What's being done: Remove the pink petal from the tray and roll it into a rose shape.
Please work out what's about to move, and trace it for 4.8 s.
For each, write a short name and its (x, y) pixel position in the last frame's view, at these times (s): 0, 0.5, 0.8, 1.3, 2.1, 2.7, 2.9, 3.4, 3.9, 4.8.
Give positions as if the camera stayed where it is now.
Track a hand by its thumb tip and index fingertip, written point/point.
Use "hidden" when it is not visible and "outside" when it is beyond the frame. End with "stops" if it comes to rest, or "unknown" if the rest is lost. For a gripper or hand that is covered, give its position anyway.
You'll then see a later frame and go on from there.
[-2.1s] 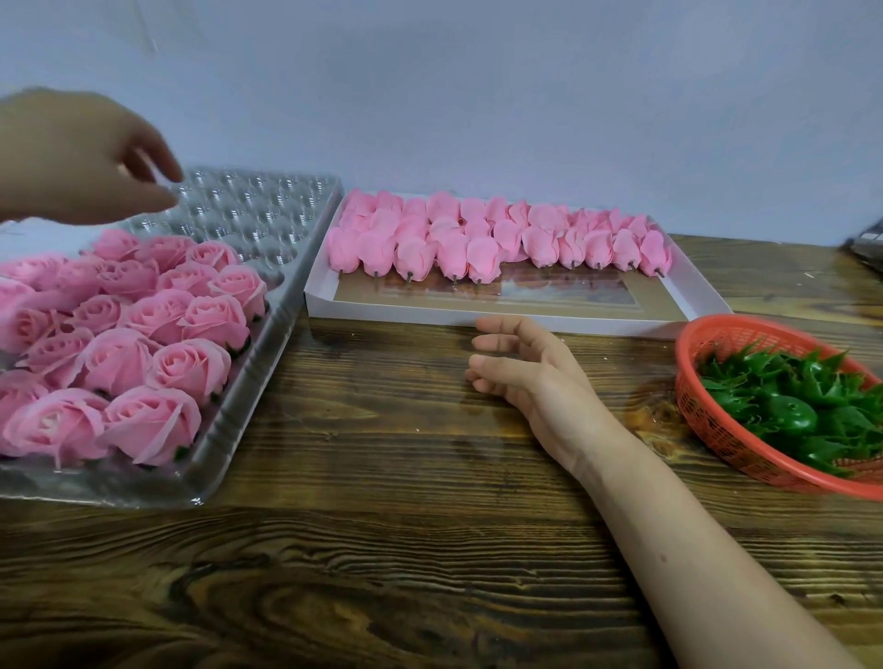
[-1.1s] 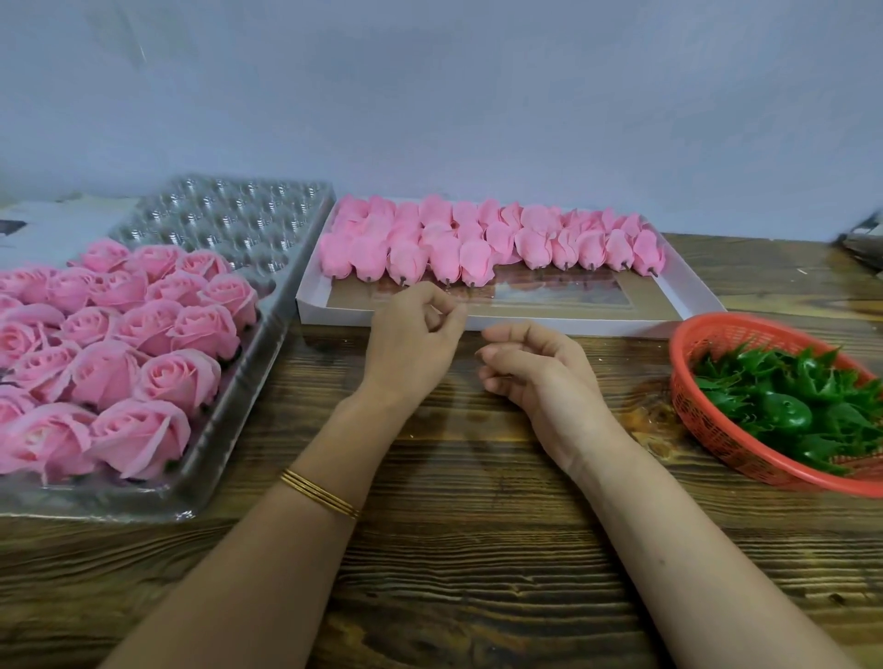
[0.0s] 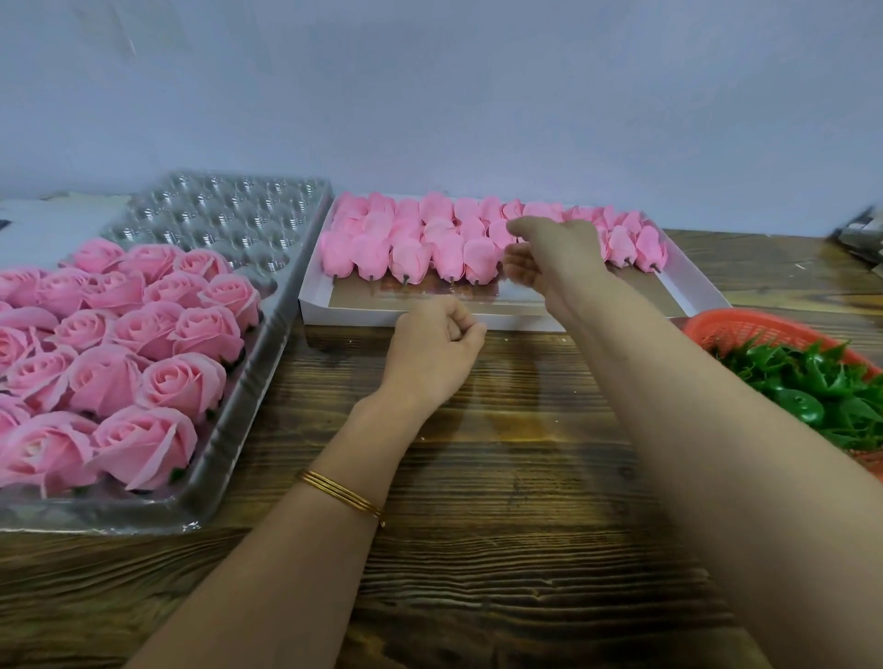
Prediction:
pink artificial rose: (480, 261) (480, 261) (480, 261) (481, 264) (505, 256) (518, 275) (521, 293) (511, 325) (501, 338) (495, 348)
left hand: (481, 324)/(478, 333) (477, 324)/(476, 332) (476, 323)/(475, 331) (466, 323)/(465, 332) (470, 323)/(465, 333) (485, 323)/(486, 327) (504, 351)/(519, 332) (512, 386)/(524, 347) (519, 392)/(521, 354) (532, 381)/(534, 342)
right hand: (507, 229)/(508, 237) (479, 253)/(495, 263) (470, 260)/(487, 251) (468, 261)/(482, 253) (505, 266)/(516, 258) (511, 285)/(516, 296) (508, 310)/(512, 314) (497, 344)/(496, 334) (482, 355)/(487, 349) (499, 327)/(502, 325)

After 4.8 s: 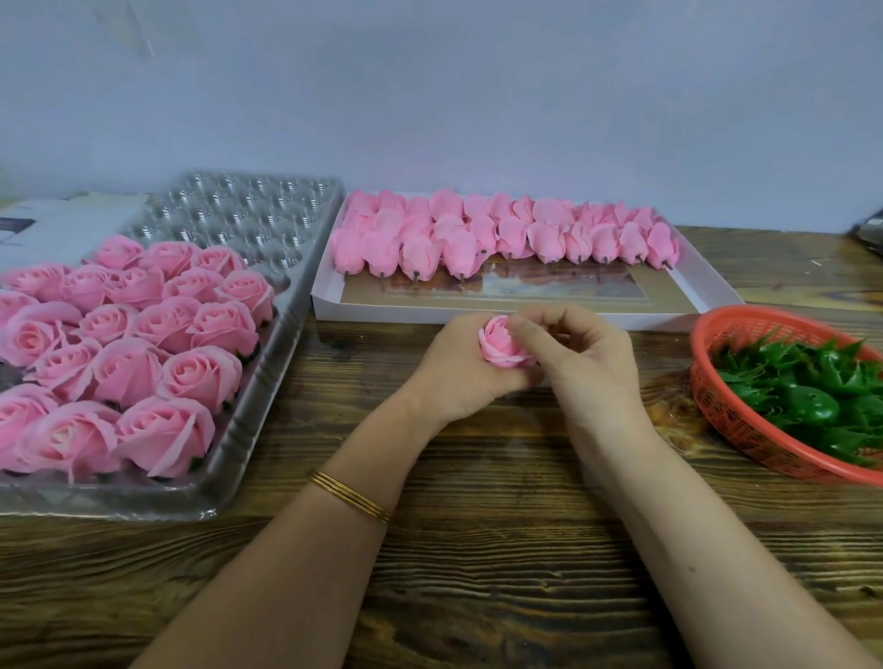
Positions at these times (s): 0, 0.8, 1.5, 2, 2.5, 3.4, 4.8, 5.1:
pink artificial rose: (505, 342) (479, 312) (479, 314) (479, 312) (486, 323) (486, 327) (481, 318) (479, 318)
left hand: (542, 376)/(543, 338) (527, 327)/(509, 331) (532, 335)/(529, 331) (531, 324)/(517, 332) (530, 335)/(514, 345) (533, 336)/(537, 328) (529, 324)/(515, 328) (531, 322)/(520, 334)
right hand: (509, 322)/(512, 320) (468, 377)/(496, 348) (475, 364)/(470, 348) (473, 361)/(484, 352) (525, 314)/(519, 318) (528, 334)/(496, 326) (467, 372)/(474, 344) (467, 373)/(469, 339)

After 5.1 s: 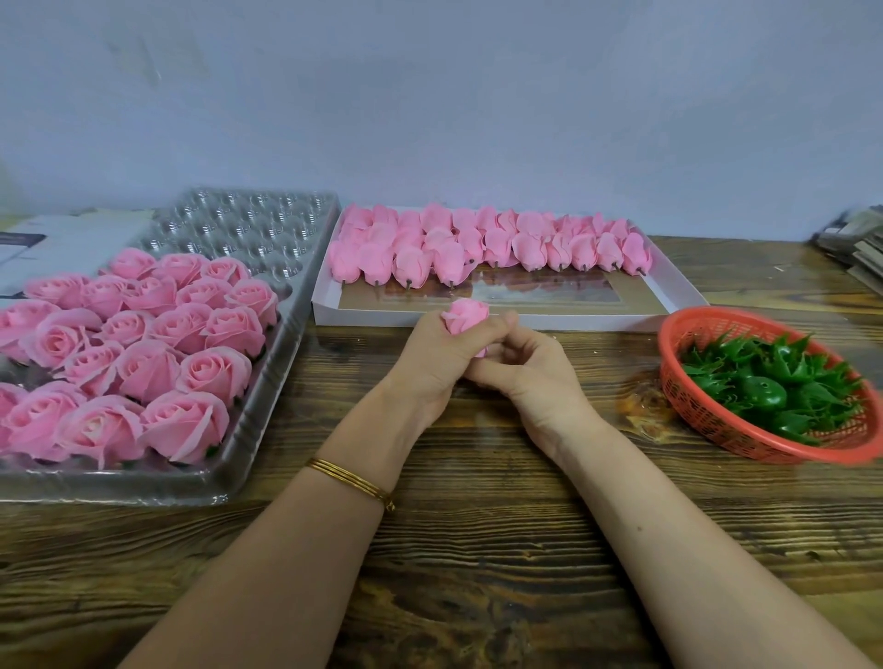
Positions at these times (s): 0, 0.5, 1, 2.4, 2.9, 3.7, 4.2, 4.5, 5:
pink artificial rose: (466, 319) (467, 317) (464, 317) (476, 338) (464, 321) stops
left hand: (514, 322)/(503, 332) (515, 318)/(509, 331) (515, 320)/(505, 327) (518, 343)/(501, 356) (511, 316)/(496, 332) stops
right hand: (456, 370)/(458, 338) (462, 366)/(460, 353) (461, 365)/(464, 354) (474, 324)/(462, 338) (472, 381)/(460, 348) (464, 372)/(461, 344) (461, 370)/(469, 350) (468, 369)/(467, 354) (461, 368)/(468, 340)

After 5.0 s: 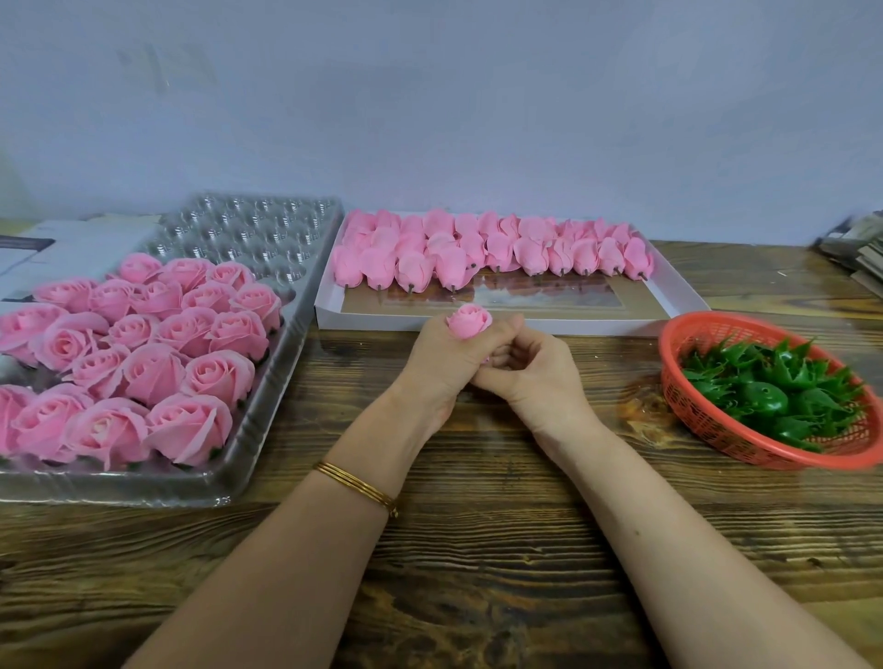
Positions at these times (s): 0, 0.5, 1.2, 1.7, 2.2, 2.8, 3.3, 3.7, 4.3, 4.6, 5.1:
pink artificial rose: (469, 323) (465, 321) (467, 322) (469, 326) (479, 337) (477, 341) (472, 333) (456, 320) stops
left hand: (518, 324)/(503, 336) (514, 322)/(506, 332) (512, 326)/(504, 334) (515, 333)/(518, 337) (521, 342)/(503, 359) (511, 349)/(502, 366) (516, 324)/(501, 352) (503, 307)/(503, 338) (513, 316)/(502, 322) (503, 310)/(498, 331) (507, 314)/(501, 323)
right hand: (462, 372)/(469, 344) (458, 373)/(471, 346) (453, 374)/(462, 340) (478, 385)/(458, 349) (489, 321)/(490, 330) (481, 328)/(479, 335) (502, 316)/(473, 331) (450, 375)/(462, 349) (459, 365)/(452, 353) (453, 371)/(466, 346) (459, 363)/(454, 346)

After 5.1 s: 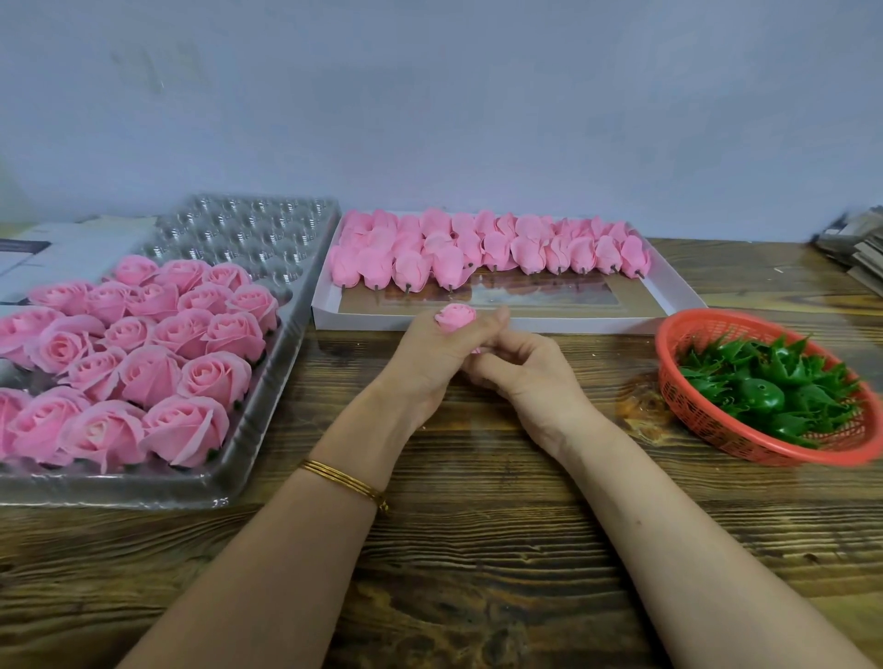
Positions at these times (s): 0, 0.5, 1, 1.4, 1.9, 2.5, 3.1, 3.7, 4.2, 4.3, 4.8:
pink artificial rose: (455, 320) (462, 323) (453, 320) (472, 336) (470, 337) (445, 318) (457, 320) stops
left hand: (504, 313)/(498, 322) (512, 320)/(503, 331) (492, 313)/(490, 336) (509, 341)/(499, 355) (520, 340)/(504, 359) (486, 302)/(481, 331) (505, 312)/(494, 330) (508, 314)/(496, 331) (511, 323)/(503, 336) (510, 320)/(504, 333) (503, 314)/(501, 329)
right hand: (456, 362)/(451, 346) (455, 368)/(450, 352) (493, 326)/(478, 326) (476, 321)/(470, 330) (476, 330)/(473, 336) (481, 343)/(468, 328) (453, 365)/(460, 346) (450, 366)/(458, 341) (449, 368)/(454, 332) (450, 365)/(456, 335) (456, 375)/(453, 350)

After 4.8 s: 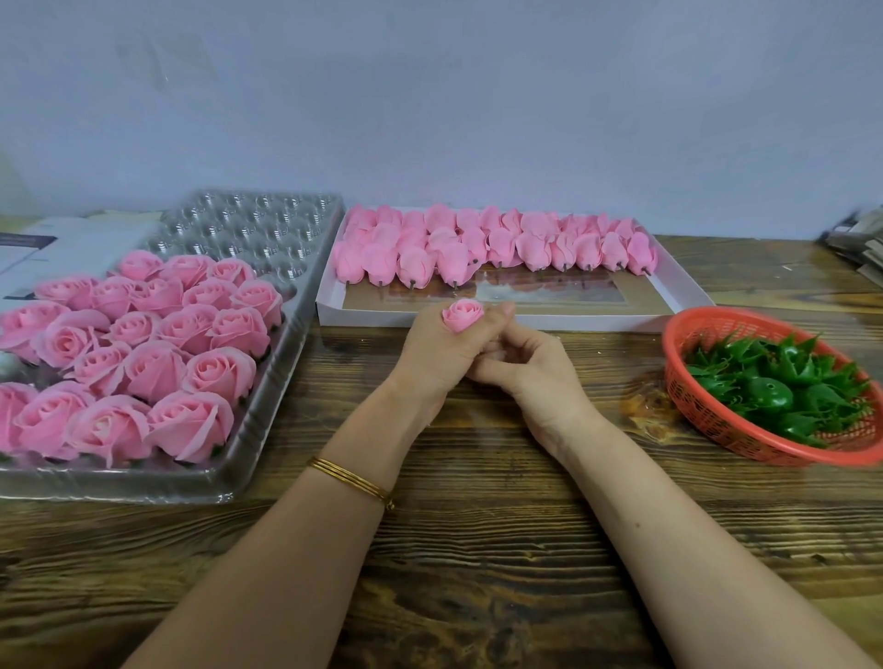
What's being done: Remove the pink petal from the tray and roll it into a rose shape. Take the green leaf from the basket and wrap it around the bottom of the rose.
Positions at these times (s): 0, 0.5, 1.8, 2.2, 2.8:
pink artificial rose: (462, 316) (477, 336) (466, 325) (460, 321) (458, 321)
left hand: (508, 311)/(506, 326) (515, 339)/(513, 340) (509, 314)/(484, 342) (502, 310)/(485, 334) (498, 309)/(485, 326)
right hand: (461, 372)/(458, 347) (482, 322)/(485, 326) (588, 286)/(589, 276) (703, 310)/(695, 298) (708, 359)/(702, 357)

